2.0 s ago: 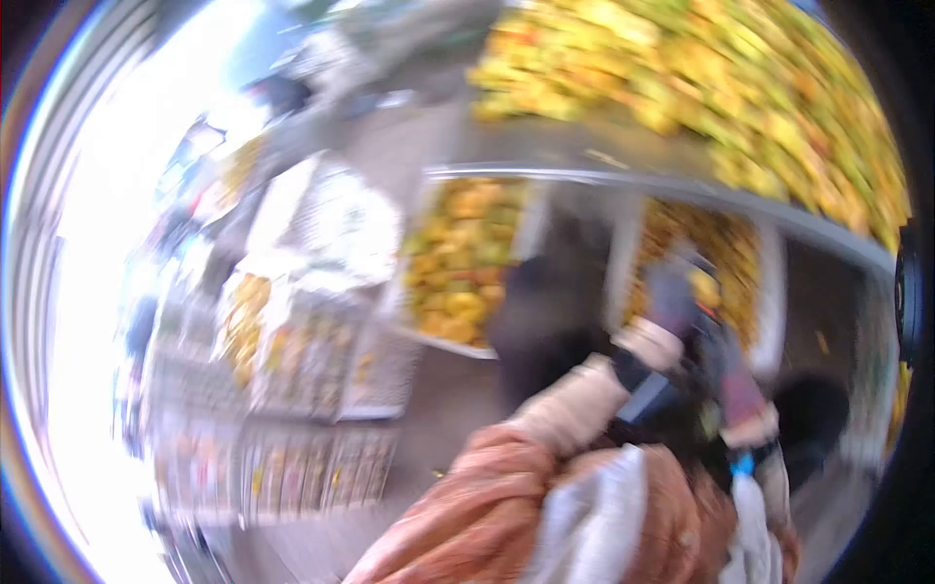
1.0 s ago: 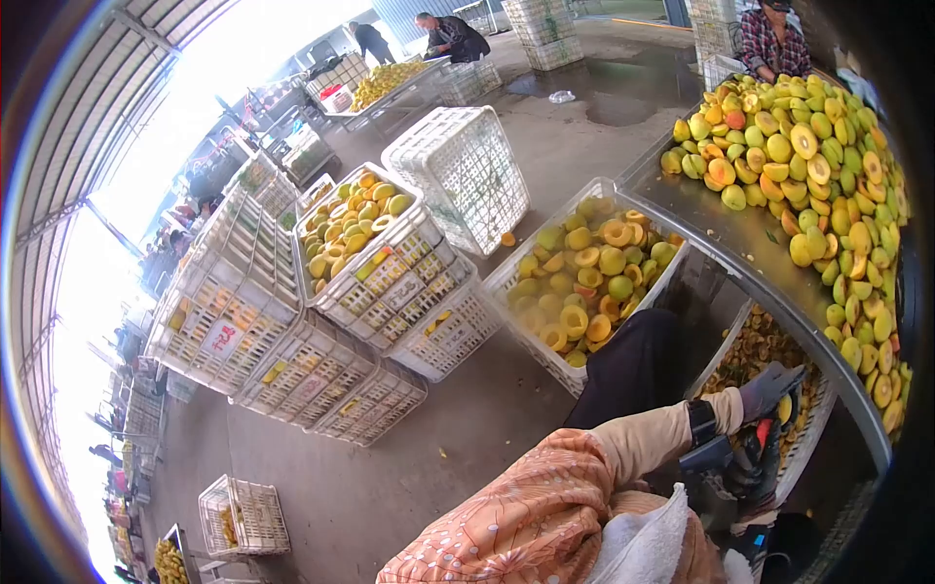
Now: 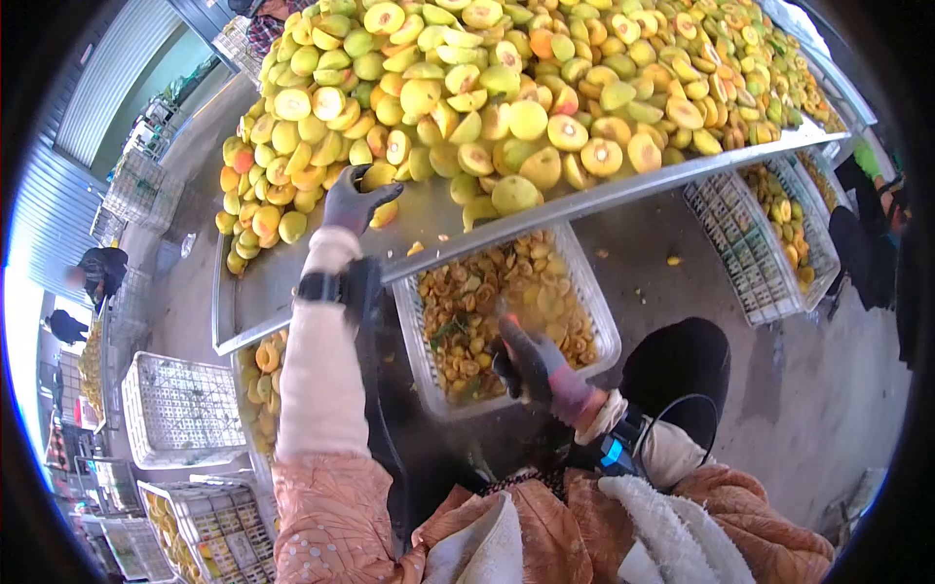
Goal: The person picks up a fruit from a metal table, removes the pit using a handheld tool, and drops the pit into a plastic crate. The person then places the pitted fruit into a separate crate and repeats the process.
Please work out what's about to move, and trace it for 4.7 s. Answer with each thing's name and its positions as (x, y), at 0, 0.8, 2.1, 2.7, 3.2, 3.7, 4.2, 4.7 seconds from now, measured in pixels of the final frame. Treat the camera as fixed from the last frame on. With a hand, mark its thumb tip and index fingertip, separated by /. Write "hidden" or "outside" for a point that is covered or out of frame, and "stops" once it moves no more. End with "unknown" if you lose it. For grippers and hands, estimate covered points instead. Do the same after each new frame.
red-handled pitting tool: (510, 323) (477, 387) (475, 389) (473, 389) (466, 386) (466, 402) (472, 384) (463, 418)
yellow-green peach half: (378, 178) (447, 405) (458, 397) (464, 395) (463, 394) (454, 392) (466, 388) (452, 410)
left hand: (395, 188)/(370, 166) (465, 386)/(443, 357) (412, 377)/(444, 358) (425, 375)/(447, 360) (415, 370)/(446, 354) (409, 357)/(448, 357) (415, 345)/(461, 352) (411, 347)/(440, 384)
right hand: (511, 319)/(498, 350) (471, 408)/(476, 398) (460, 403)/(460, 407) (463, 405)/(469, 415) (457, 402)/(468, 409) (452, 418)/(464, 430) (462, 397)/(470, 414) (466, 425)/(448, 415)

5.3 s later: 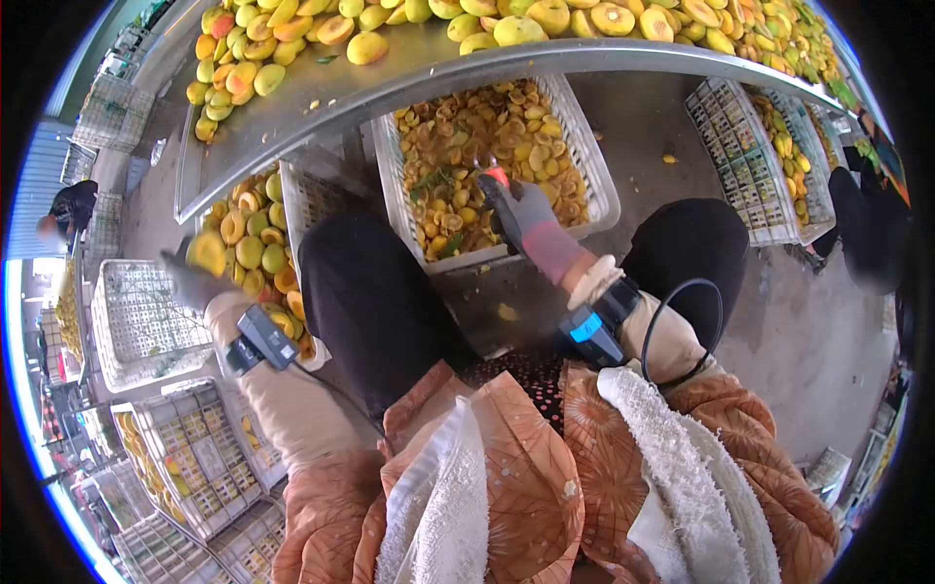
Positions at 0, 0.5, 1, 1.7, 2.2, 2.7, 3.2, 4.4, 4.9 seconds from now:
red-handled pitting tool: (495, 177) (501, 154) (490, 168) (481, 192) (481, 198) (465, 207) (445, 218) (490, 187) (523, 288)
yellow-orange peach half: (367, 48) (367, 43) (406, 128) (443, 164) (452, 174) (477, 184) (483, 158) hidden hidden
left hand: (171, 252)/(193, 236) (365, 46)/(342, 23) (380, 108)/(408, 98) (468, 143)/(469, 138) (409, 122)/(465, 138) (410, 145)/(455, 149) (410, 129)/(446, 140) (285, 310)/(267, 306) (278, 328)/(274, 316)
right hand: (482, 181)/(489, 211) (490, 153)/(488, 174) (483, 176)/(479, 184) (475, 215)/(491, 205) (469, 215)/(477, 233) (486, 235)/(471, 236) (467, 179)/(466, 248) (479, 211)/(491, 191) (531, 294)/(527, 281)

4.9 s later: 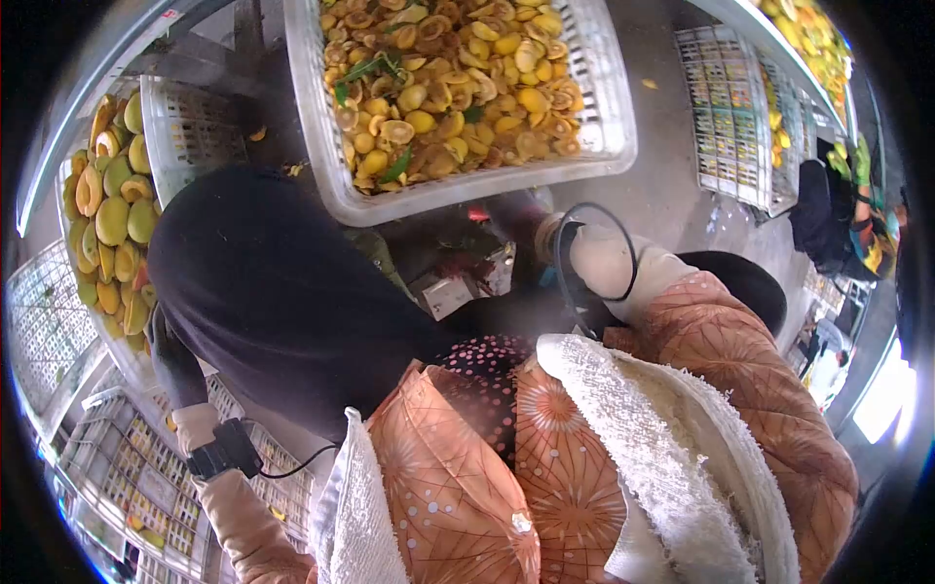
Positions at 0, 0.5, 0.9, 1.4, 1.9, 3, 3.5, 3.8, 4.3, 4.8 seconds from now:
red-handled pitting tool: (478, 213) (482, 220) (496, 197) (511, 241) (637, 166) (704, 3) (652, 55) (731, 91) (612, 136) (554, 139)
yellow-green peach half: hidden hidden hidden hidden hidden hidden (638, 49) (552, 42) (598, 66) (558, 90)
left hand: (170, 320)/(161, 302) (199, 340)/(192, 324) (183, 335)/(192, 319) (177, 331)/(187, 315) (122, 301)/(95, 277) unknown
right hand: (489, 221)/(483, 204) (490, 221)/(488, 204) (501, 197)/(494, 184) (525, 242)/(523, 240) (639, 215)/(627, 170) (709, 60)/(689, 40) (631, 112)/(619, 58) (716, 153)/(678, 91) (618, 208)/(566, 153) (567, 197)/(522, 161)

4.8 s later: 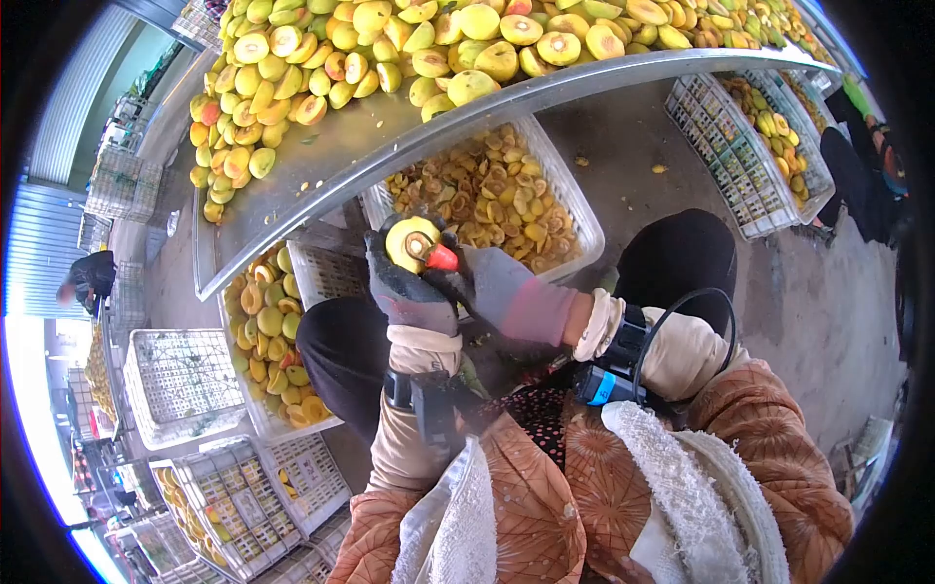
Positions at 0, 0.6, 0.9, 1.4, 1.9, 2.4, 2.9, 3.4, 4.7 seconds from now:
red-handled pitting tool: (440, 257) (427, 258) (431, 259) (439, 264) (443, 268) (413, 277) (472, 240) (483, 227) (459, 270)
yellow-green peach half: (412, 242) (400, 246) (405, 247) (408, 248) (416, 250) (378, 243) hidden hidden hidden
yellow peach half with reddish center: (311, 109) (311, 109) (311, 109) (311, 109) (311, 109) (311, 109) (311, 109) (323, 126) (432, 254)
left hand: (379, 235)/(402, 218) (361, 243)/(393, 224) (356, 244)/(389, 222) (340, 234)/(389, 216) (356, 225)/(401, 220) (324, 220)/(370, 230) (225, 241)/(241, 222) (329, 123)/(315, 119) (381, 243)/(411, 227)
right hand: (440, 277)/(440, 270) (428, 276)/(434, 258) (430, 278)/(433, 274) (432, 281)/(448, 289) (433, 279)/(451, 297) (426, 318)/(413, 300) (476, 257)/(499, 251) (479, 237)/(500, 260) (459, 291)/(466, 286)

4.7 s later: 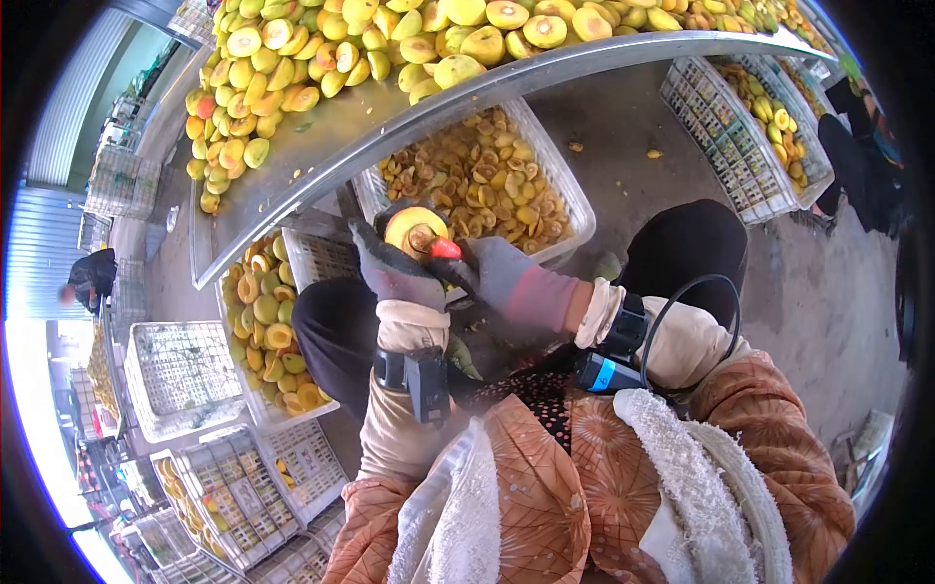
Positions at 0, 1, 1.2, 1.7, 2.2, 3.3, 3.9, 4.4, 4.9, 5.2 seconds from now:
red-handled pitting tool: (444, 248) (448, 217) (454, 202) (460, 189) (440, 223) (424, 232) (413, 266) (450, 205) (458, 183) (466, 163)
yellow peach half: hidden hidden hidden (383, 162) (410, 210) (395, 214) (395, 231) (236, 310) hidden hidden
pale yellow peach half: hidden hidden hidden (412, 44) (412, 44) (412, 44) (412, 44) (412, 44) (415, 38) (374, 94)
left hand: (366, 222)/(396, 207) (283, 157)/(295, 150) (402, 64)/(384, 69) (368, 141)/(385, 130) (361, 186)/(405, 170) (328, 209)/(379, 187) (337, 198)/(402, 207) (270, 289)/(248, 283) (425, 42)/(401, 25) (377, 88)/(385, 82)
right hand: (443, 269)/(453, 264) (442, 223)/(462, 256) (446, 211)/(465, 240) (455, 201)/(466, 208) (434, 241)/(440, 240) (416, 253)/(416, 252) (417, 252)/(427, 291) (437, 217)/(450, 238) (451, 189)/(452, 207) (459, 172)/(460, 184)

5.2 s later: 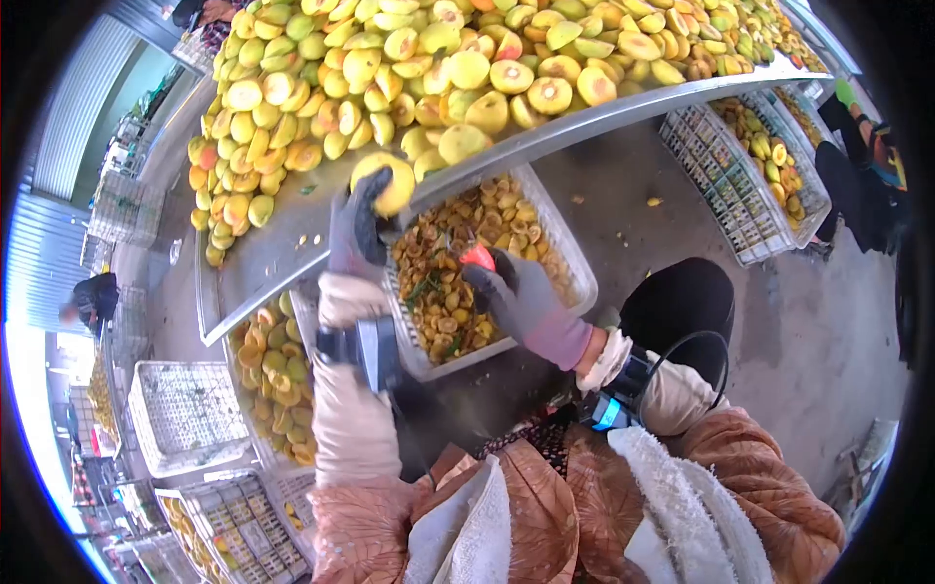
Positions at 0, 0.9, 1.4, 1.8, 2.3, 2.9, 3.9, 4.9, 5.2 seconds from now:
red-handled pitting tool: (476, 258) (452, 318) (448, 334) (419, 381) (480, 297) (461, 264) hidden hidden hidden
pale yellow peach half: (383, 182) (427, 297) (426, 314) (396, 321) hidden hidden hidden hidden hidden
left hand: (386, 176)/(392, 165) (360, 280)/(398, 260) (384, 293)/(432, 289) (343, 304)/(384, 294) (274, 403)/(253, 403) (281, 319)/(272, 306) (245, 407)/(251, 409) (243, 413)/(240, 409) (242, 417)/(242, 412)
right hand: (470, 271)/(470, 277) (448, 337)/(447, 330) (460, 345)/(467, 368) (415, 368)/(429, 401) (475, 314)/(497, 296) (453, 273)/(477, 269) (322, 333)/(335, 324) (314, 335)/(315, 332) (314, 332)/(312, 329)

